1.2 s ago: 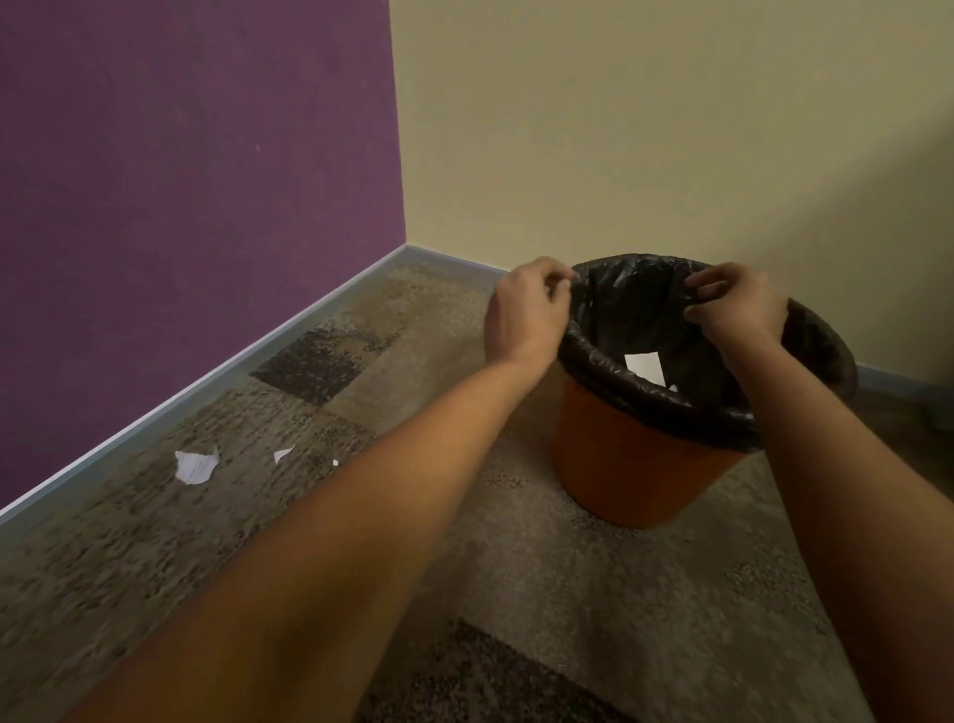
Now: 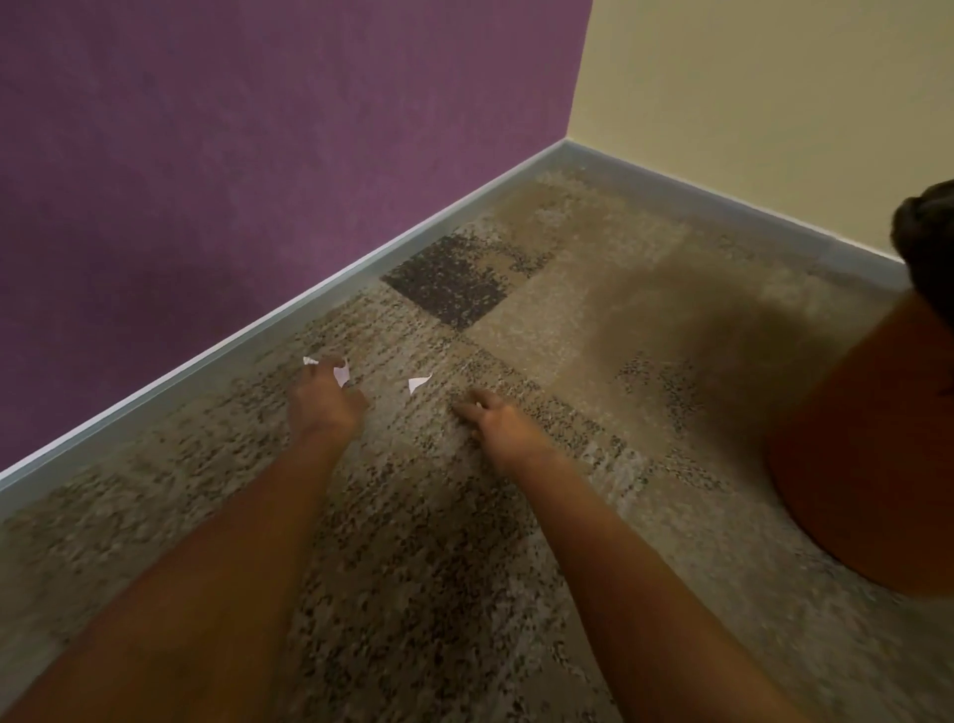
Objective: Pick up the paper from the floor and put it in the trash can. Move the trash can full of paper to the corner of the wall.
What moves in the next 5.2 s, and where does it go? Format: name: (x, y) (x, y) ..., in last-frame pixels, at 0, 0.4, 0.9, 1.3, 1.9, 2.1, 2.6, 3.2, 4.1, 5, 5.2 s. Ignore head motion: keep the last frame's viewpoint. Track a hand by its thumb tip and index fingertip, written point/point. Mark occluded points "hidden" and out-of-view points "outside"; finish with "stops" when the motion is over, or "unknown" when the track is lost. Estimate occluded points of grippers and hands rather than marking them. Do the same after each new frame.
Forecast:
orange trash can with black liner: (887, 425) (887, 425) (887, 425) (887, 425) (887, 425) (887, 425) (887, 425) (887, 425) (887, 425) (884, 397) (879, 387)
larger white paper scrap: (331, 370) (320, 371) (319, 372) (315, 367) (362, 345) (405, 300) (830, 117) outside hidden hidden hidden
left hand: (356, 391)/(339, 362) (346, 398)/(347, 364) (324, 391)/(333, 368) (332, 397)/(342, 378) (355, 353)/(359, 337) (394, 309)/(395, 290) (781, 137)/(768, 110) outside outside outside outside
right hand: (484, 425)/(454, 401) (493, 408)/(478, 397) (436, 400)/(413, 374) (427, 391)/(416, 380) (451, 380)/(449, 374) (507, 315)/(505, 306) outside outside outside outside outside

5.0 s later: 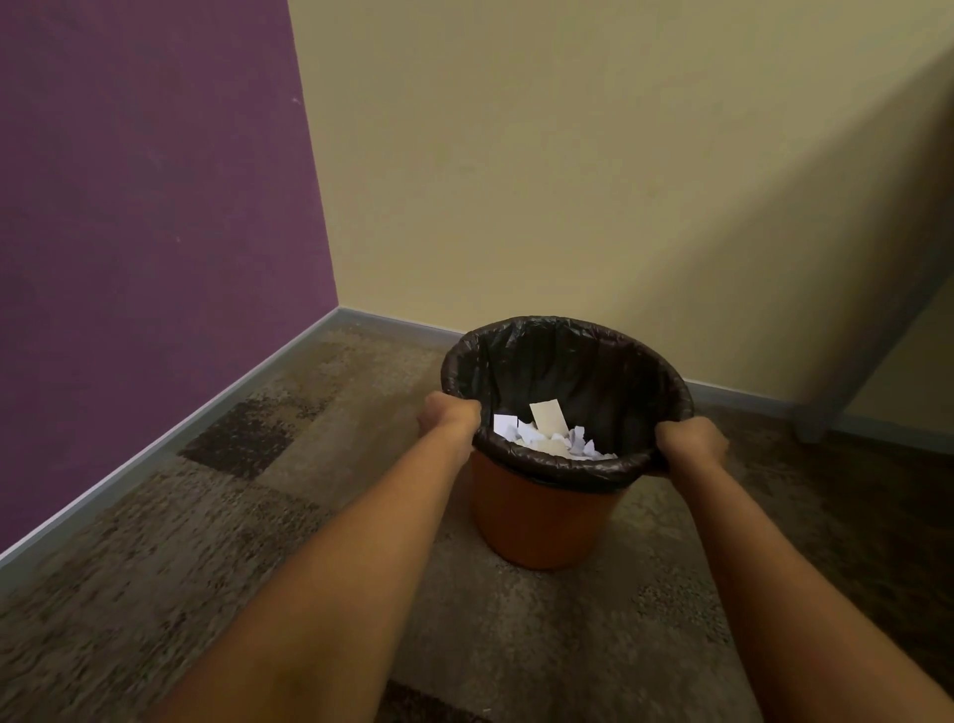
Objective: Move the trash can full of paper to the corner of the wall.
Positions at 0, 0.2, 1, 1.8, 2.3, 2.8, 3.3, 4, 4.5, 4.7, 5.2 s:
orange trash can with black liner: (560, 440) (548, 435) (472, 204) outside outside (369, 71) (356, 175) (345, 262) (347, 275) (346, 275) (344, 260)
left hand: (476, 414)/(467, 413) (456, 403)/(449, 405) outside outside outside outside (288, 135)/(263, 145) (292, 260)/(269, 265) (298, 281)/(273, 285) (297, 282)/(272, 287) (305, 258)/(275, 273)
right hand: (664, 430)/(670, 441) (663, 424)/(667, 437) outside outside outside outside (424, 124)/(432, 136) (405, 237)/(412, 243) (405, 258)/(413, 263) (404, 261)/(413, 265) (391, 251)/(405, 261)

